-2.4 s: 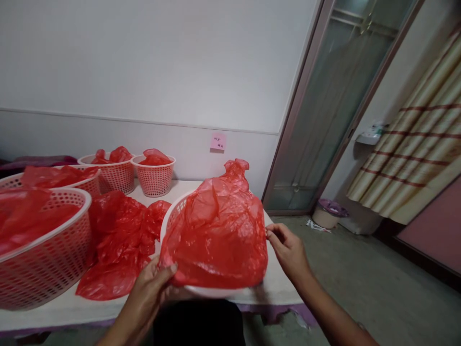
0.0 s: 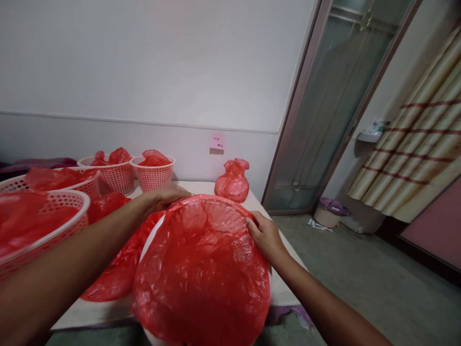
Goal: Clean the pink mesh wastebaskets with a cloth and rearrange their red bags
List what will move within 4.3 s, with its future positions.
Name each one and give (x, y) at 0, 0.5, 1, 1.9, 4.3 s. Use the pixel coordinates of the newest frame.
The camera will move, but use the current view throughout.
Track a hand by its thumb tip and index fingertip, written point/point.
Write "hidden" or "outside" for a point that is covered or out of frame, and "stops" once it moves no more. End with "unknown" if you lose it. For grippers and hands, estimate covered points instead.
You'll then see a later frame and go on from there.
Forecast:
pink mesh wastebasket: (204, 274) (206, 270) (207, 267) (211, 250) (200, 250)
red plastic bag: (204, 269) (206, 259) (207, 257) (211, 244) (200, 225)
right hand: (247, 218)/(243, 219) (247, 215)/(244, 219) (247, 215)/(245, 218) (248, 213)/(248, 217) (241, 227)/(245, 226)

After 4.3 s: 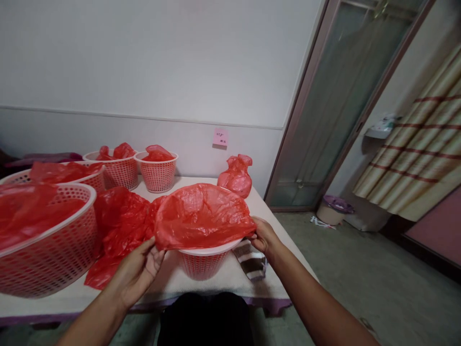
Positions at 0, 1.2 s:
left hand: (157, 241)/(157, 237) (178, 256)/(176, 258)
right hand: (243, 221)/(247, 221) (243, 226)/(245, 230)

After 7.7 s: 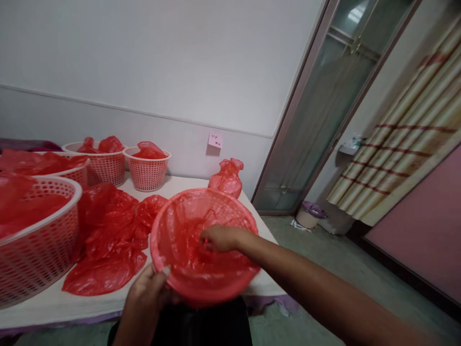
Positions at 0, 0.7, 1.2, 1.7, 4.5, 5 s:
pink mesh wastebasket: (205, 248) (187, 257) (174, 264) (190, 258) (198, 279) (201, 283)
red plastic bag: (202, 245) (179, 253) (161, 260) (183, 252) (200, 274) (202, 279)

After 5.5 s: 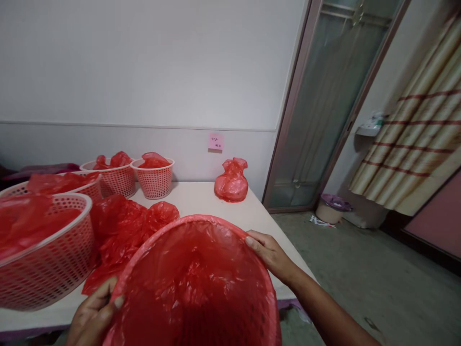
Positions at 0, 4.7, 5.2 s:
pink mesh wastebasket: (194, 288) (239, 188) (239, 188)
red plastic bag: (194, 284) (243, 177) (243, 177)
right hand: (244, 238)/(241, 248) (215, 235)/(213, 230) (217, 236)/(214, 232)

